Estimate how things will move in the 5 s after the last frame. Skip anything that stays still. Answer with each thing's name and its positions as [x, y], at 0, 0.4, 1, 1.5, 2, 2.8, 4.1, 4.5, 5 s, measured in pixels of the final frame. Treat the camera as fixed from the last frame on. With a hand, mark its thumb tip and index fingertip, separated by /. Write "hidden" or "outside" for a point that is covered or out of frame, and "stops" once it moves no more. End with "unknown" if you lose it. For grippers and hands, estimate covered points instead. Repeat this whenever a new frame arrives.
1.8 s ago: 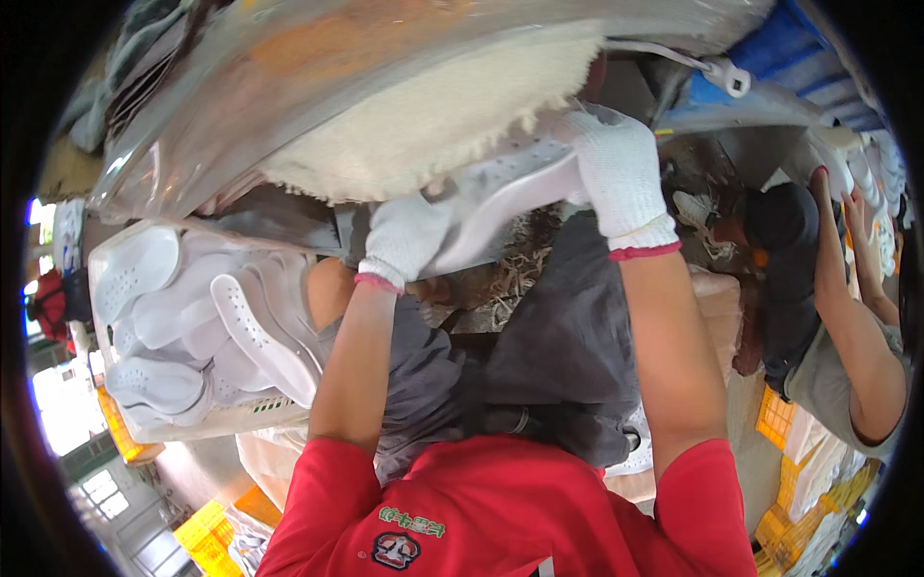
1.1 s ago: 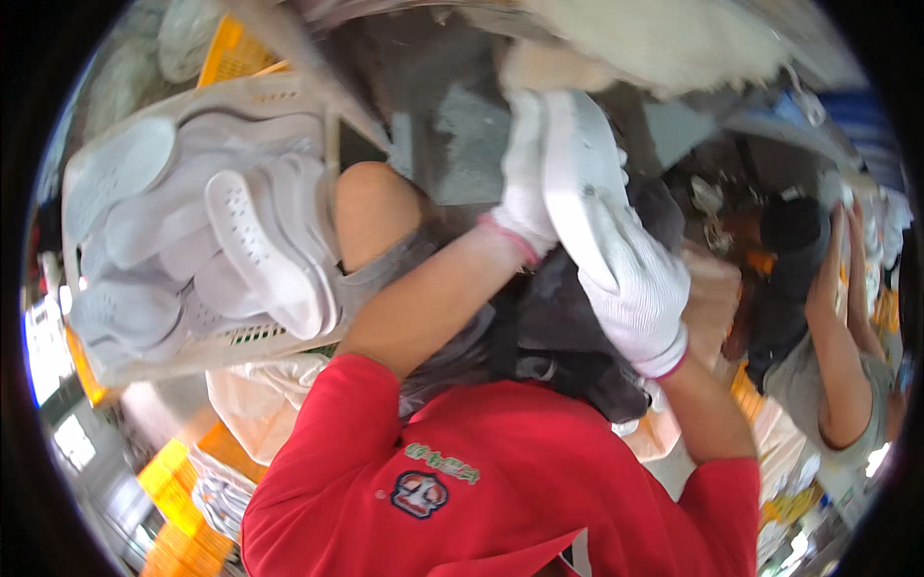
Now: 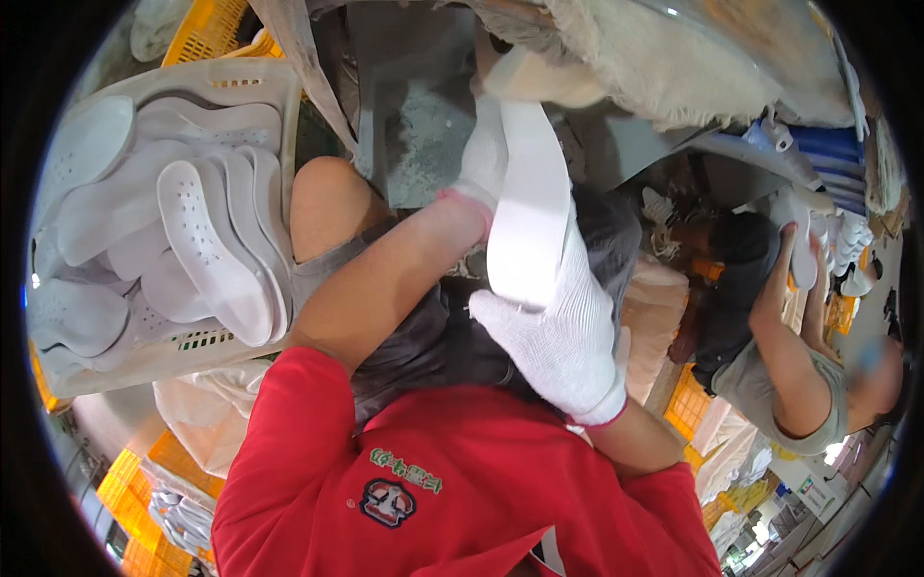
white perforated shoe sole: [531, 202] [526, 164] [517, 122] [518, 128] [529, 154] [583, 222] hidden hidden hidden
white perforated shoe sole: [212, 252] [212, 252] [212, 252] [212, 252] [212, 252] [212, 252] [613, 145] [516, 163] [620, 197]
left hand: [512, 95]/[552, 118] [507, 96]/[532, 93] [442, 90]/[470, 96] [498, 102]/[523, 101] [510, 104]/[499, 89] [492, 144]/[492, 139] [575, 92]/[587, 101] [508, 147]/[469, 118] [605, 136]/[601, 131]
right hand: [493, 270]/[547, 188] [490, 215]/[536, 174] [480, 140]/[493, 128] [484, 149]/[516, 121] [523, 224]/[524, 208] [620, 289]/[617, 258] [658, 199]/[670, 163] [627, 105]/[614, 100] [628, 194]/[652, 161]

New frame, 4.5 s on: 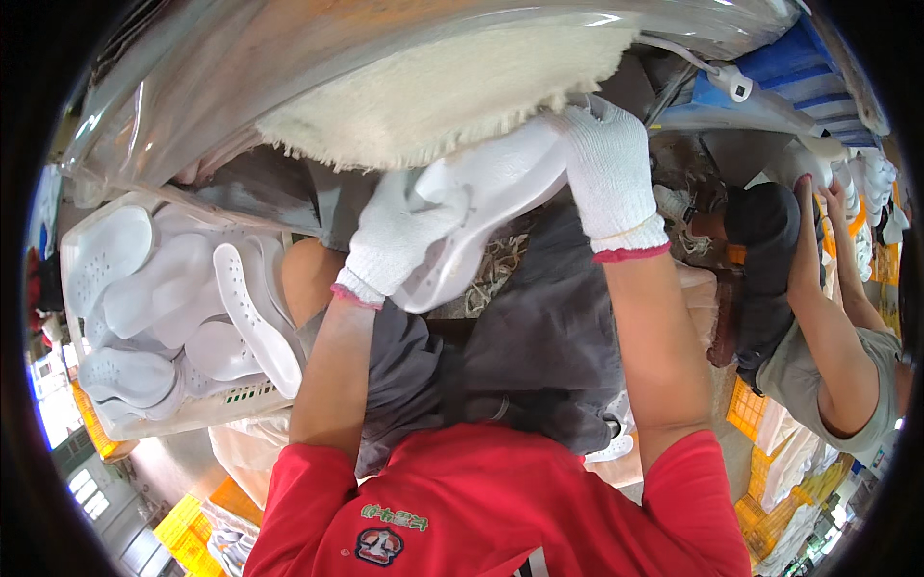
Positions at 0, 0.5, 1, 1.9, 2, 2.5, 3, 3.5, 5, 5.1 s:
white perforated shoe sole: [484, 202] [578, 216] [503, 159] [481, 181] [481, 184] [476, 240] [479, 190] [477, 176] [524, 260] [532, 258]
left hand: [454, 194]/[424, 172] [543, 155]/[545, 150] [465, 159]/[454, 148] [437, 122]/[469, 124] [455, 134]/[486, 139] [455, 130]/[486, 135] [456, 137]/[479, 124] [421, 149]/[442, 145] [432, 154]/[475, 143] [430, 144]/[473, 131]
right hand: [556, 114]/[547, 113] [563, 216]/[603, 166] [552, 145]/[567, 120] [464, 209]/[443, 172] [456, 197]/[441, 162] [429, 253]/[429, 177] [431, 259]/[460, 202] [416, 202]/[431, 184] [534, 312]/[541, 272] [551, 298]/[550, 260]

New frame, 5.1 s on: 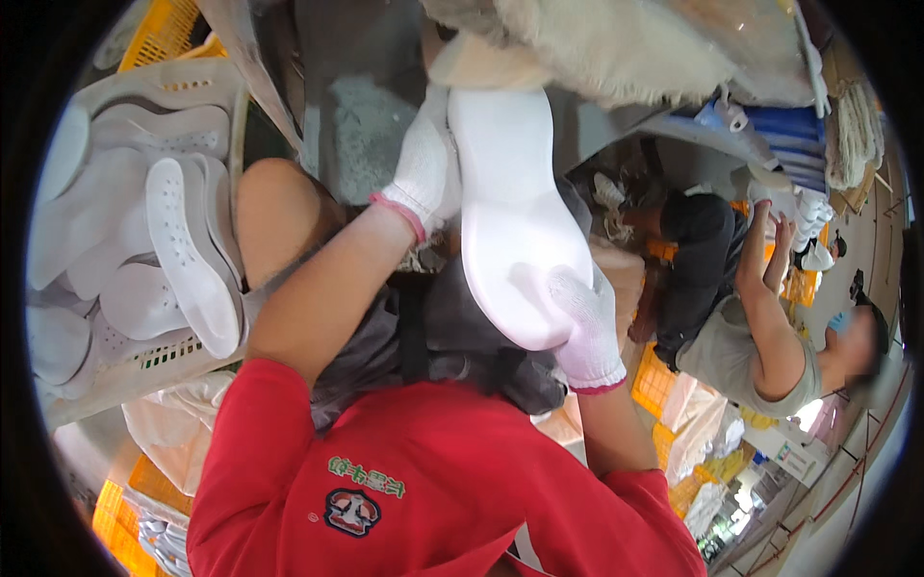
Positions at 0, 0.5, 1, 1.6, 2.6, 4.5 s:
white perforated shoe sole: [520, 213] [636, 305] hidden hidden hidden hidden
white perforated shoe sole: [192, 257] [174, 220] [180, 274] [588, 278] [492, 165] [532, 198]
left hand: [440, 82]/[482, 81] [246, 218]/[195, 211] [187, 278]/[183, 258] [295, 213]/[256, 174] [473, 151]/[460, 128] [541, 142]/[516, 164]
right hand: [549, 251]/[539, 217] [596, 303]/[597, 286] [372, 424]/[344, 304] [614, 347]/[555, 286] [569, 79]/[558, 74] [575, 90]/[574, 80]

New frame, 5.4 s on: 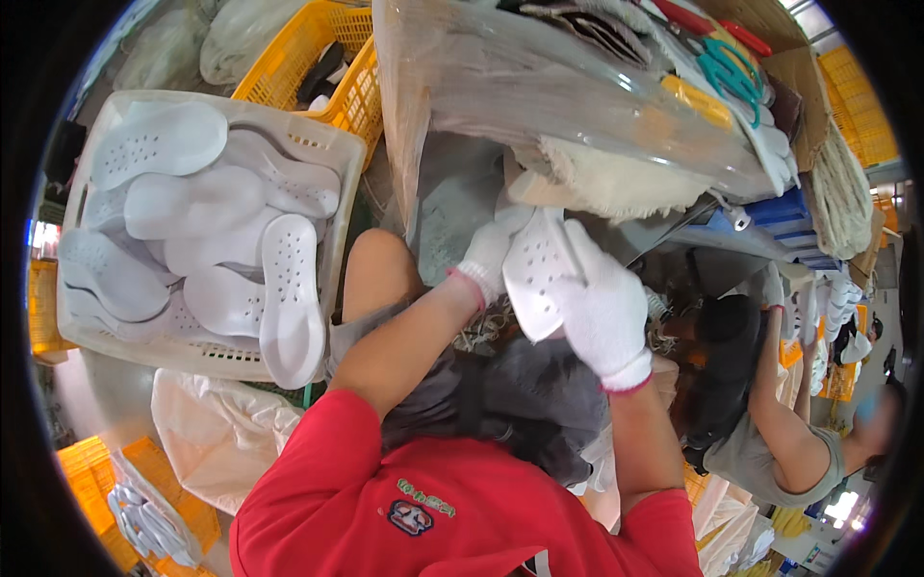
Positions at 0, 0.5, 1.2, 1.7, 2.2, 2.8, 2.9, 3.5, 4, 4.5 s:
white perforated shoe sole: [543, 267] [537, 279] [532, 300] [534, 298] [533, 295] [537, 296] [537, 297] [548, 304] [602, 310] [538, 237]
left hand: [522, 214]/[544, 216] [519, 226]/[533, 227] [518, 258]/[515, 264] [518, 259]/[519, 262] [517, 254]/[513, 255] [521, 255]/[514, 258] [521, 255]/[516, 255] [538, 266]/[543, 269] [530, 235]/[577, 269] [492, 181]/[543, 199]
right hand: [561, 295]/[571, 240] [558, 306]/[568, 260] [556, 334]/[554, 306] [553, 337]/[556, 306] [555, 340]/[557, 308] [557, 341]/[558, 307] [558, 341]/[560, 307] [565, 354]/[570, 318] [597, 374]/[598, 355] [538, 274]/[543, 244]

